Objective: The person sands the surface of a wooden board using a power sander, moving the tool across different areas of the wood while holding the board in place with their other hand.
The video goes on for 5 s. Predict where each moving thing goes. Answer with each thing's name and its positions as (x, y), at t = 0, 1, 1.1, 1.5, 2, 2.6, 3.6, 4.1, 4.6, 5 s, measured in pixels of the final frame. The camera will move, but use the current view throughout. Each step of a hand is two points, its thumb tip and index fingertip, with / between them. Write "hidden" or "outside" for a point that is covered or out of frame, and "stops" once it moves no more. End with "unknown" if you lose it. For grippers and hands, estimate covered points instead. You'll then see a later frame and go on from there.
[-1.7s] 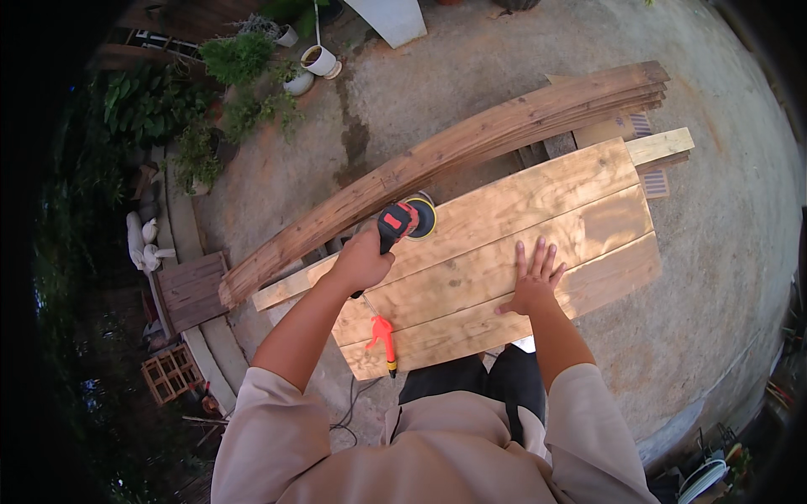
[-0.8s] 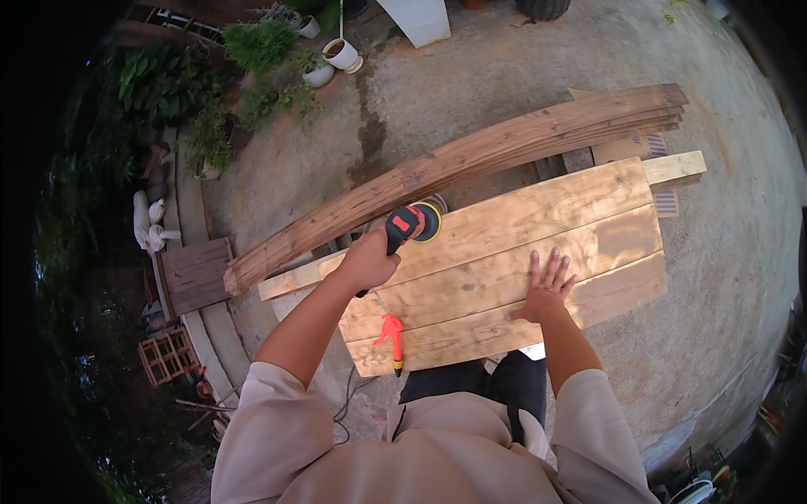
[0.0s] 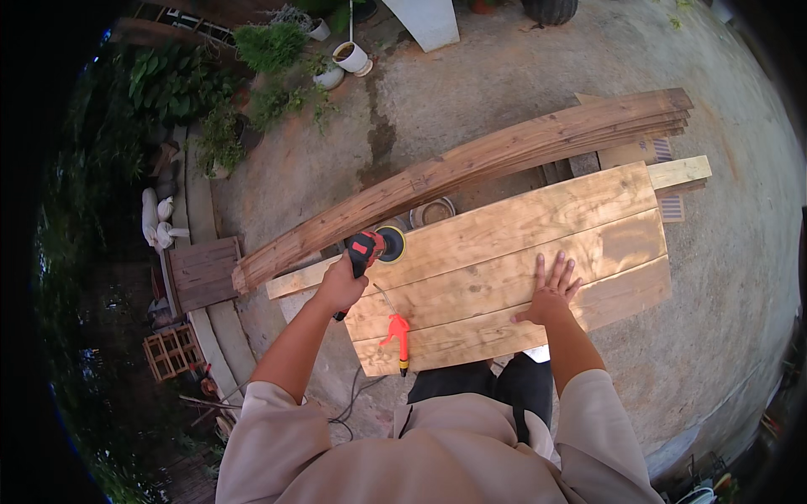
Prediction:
red and black drill with sanding disc: (366, 249) (397, 235) (414, 227) (498, 204) (446, 213) (582, 183) (660, 200) (572, 217) (516, 310) (505, 323)
left hand: (364, 280)/(356, 256) (392, 265)/(384, 243) (407, 258)/(399, 237) (473, 232)/(467, 209) (427, 239)/(421, 225) (542, 200)/(537, 187) (616, 204)/(612, 186) (528, 242)/(520, 223) (494, 324)/(494, 291) (396, 324)/(372, 315)

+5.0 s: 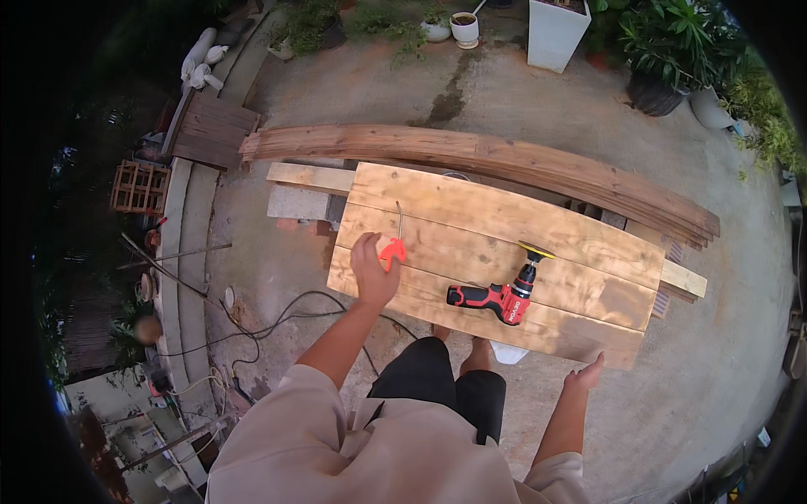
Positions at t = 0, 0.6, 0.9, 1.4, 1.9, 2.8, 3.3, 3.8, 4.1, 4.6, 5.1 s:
red and black drill with sanding disc: (508, 297) (508, 297) (508, 297) (508, 297) (508, 297) (579, 272) (605, 264) (598, 271) (602, 269) (599, 282) (604, 288)
wooden board of three joined planks: (492, 266) (496, 269) (490, 283) (494, 283) (522, 266) stops
left hand: (395, 256)/(379, 235) (335, 233)/(336, 245) (321, 250)/(323, 264) (327, 254)/(328, 267) (416, 305)/(414, 278) (549, 289)/(552, 277) (575, 272)/(574, 269) (571, 275)/(568, 264) (574, 275)/(574, 263) (573, 286)/(573, 271) (576, 292)/(578, 276)
right hand: (603, 350)/(594, 367) (647, 329)/(639, 336) (638, 335)/(633, 339) (632, 332)/(641, 342) (591, 363)/(604, 378) (474, 322)/(502, 286) (467, 329)/(496, 282) (466, 314)/(493, 275) (469, 310)/(493, 275) (471, 309)/(494, 274) (464, 311)/(497, 274)

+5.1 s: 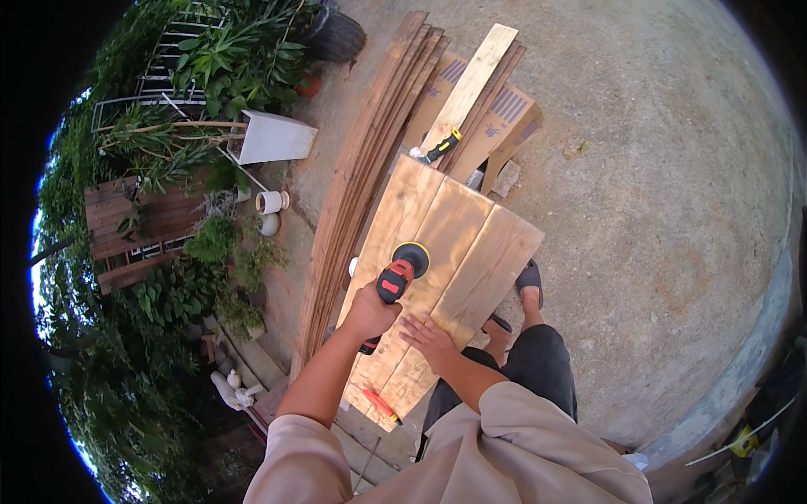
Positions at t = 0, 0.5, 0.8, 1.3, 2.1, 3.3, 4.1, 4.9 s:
red and black drill with sanding disc: (395, 281) (396, 281) (396, 275) (412, 278) (411, 267) (377, 261) (384, 264) (388, 248)
left hand: (393, 307)/(389, 292) (399, 307)/(393, 297) (401, 302)/(395, 292) (408, 301)/(403, 290) (409, 292)/(404, 285) (383, 284)/(381, 281) (388, 289)/(385, 285) (394, 274)/(391, 272)

